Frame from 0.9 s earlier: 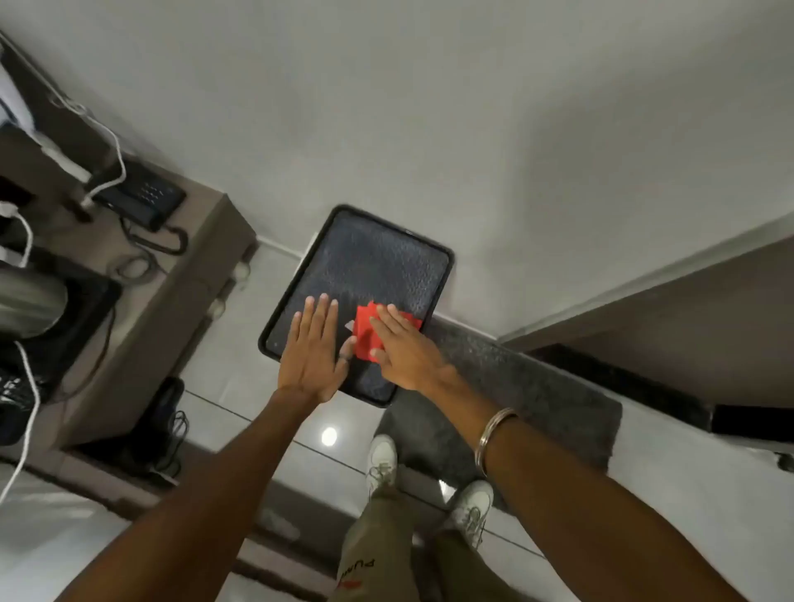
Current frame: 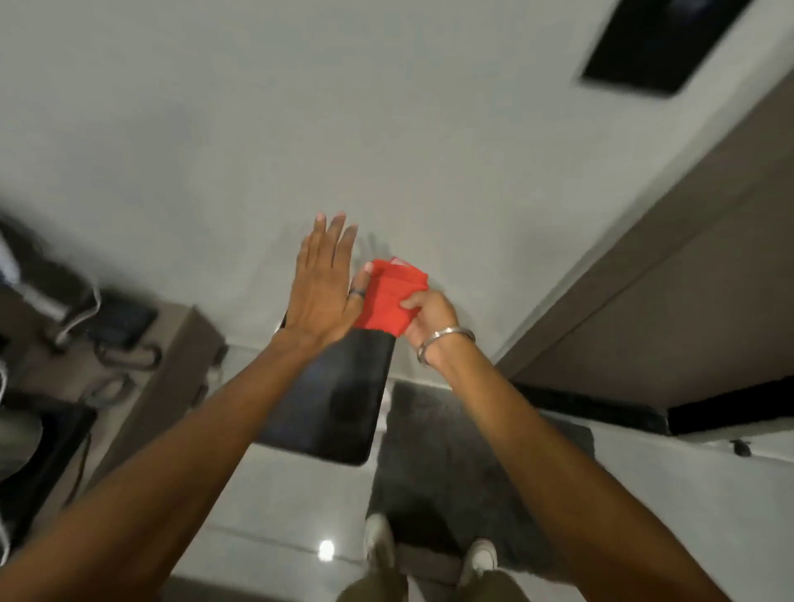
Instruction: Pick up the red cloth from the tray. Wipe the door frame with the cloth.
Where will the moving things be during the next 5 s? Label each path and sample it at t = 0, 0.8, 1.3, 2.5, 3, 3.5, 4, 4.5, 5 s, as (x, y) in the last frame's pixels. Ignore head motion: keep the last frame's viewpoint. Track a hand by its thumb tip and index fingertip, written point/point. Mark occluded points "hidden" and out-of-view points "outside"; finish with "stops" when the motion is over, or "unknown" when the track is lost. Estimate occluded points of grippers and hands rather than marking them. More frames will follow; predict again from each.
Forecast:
folded red cloth: (391, 297) outside hidden hidden hidden hidden hidden hidden hidden
right hand: (411, 296)/(404, 256) outside unknown

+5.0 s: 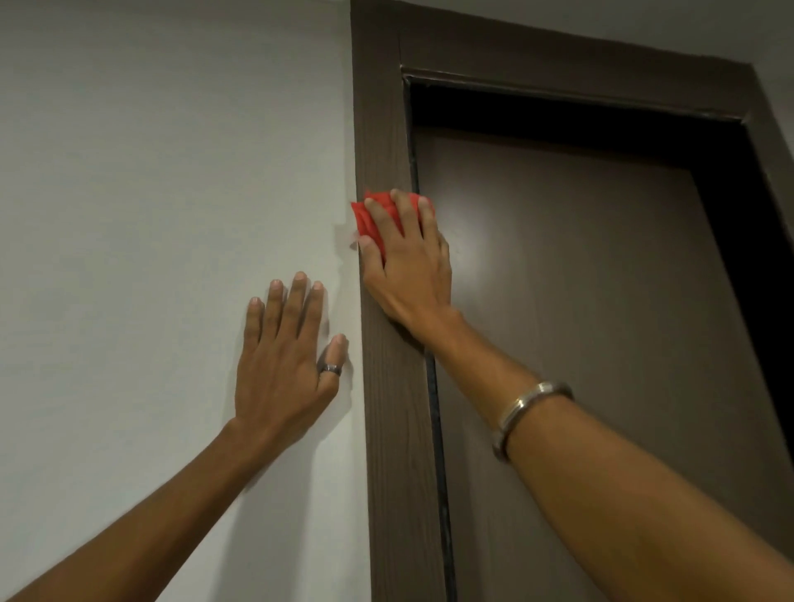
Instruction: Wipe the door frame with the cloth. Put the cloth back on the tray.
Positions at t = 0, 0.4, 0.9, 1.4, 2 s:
folded red cloth: (391, 222) (408, 334) outside outside hidden
left hand: (337, 344)/(309, 287) (340, 425)/(313, 363) outside/(301, 576) outside unknown
right hand: (365, 249)/(378, 209) (375, 365)/(392, 312) outside outside unknown

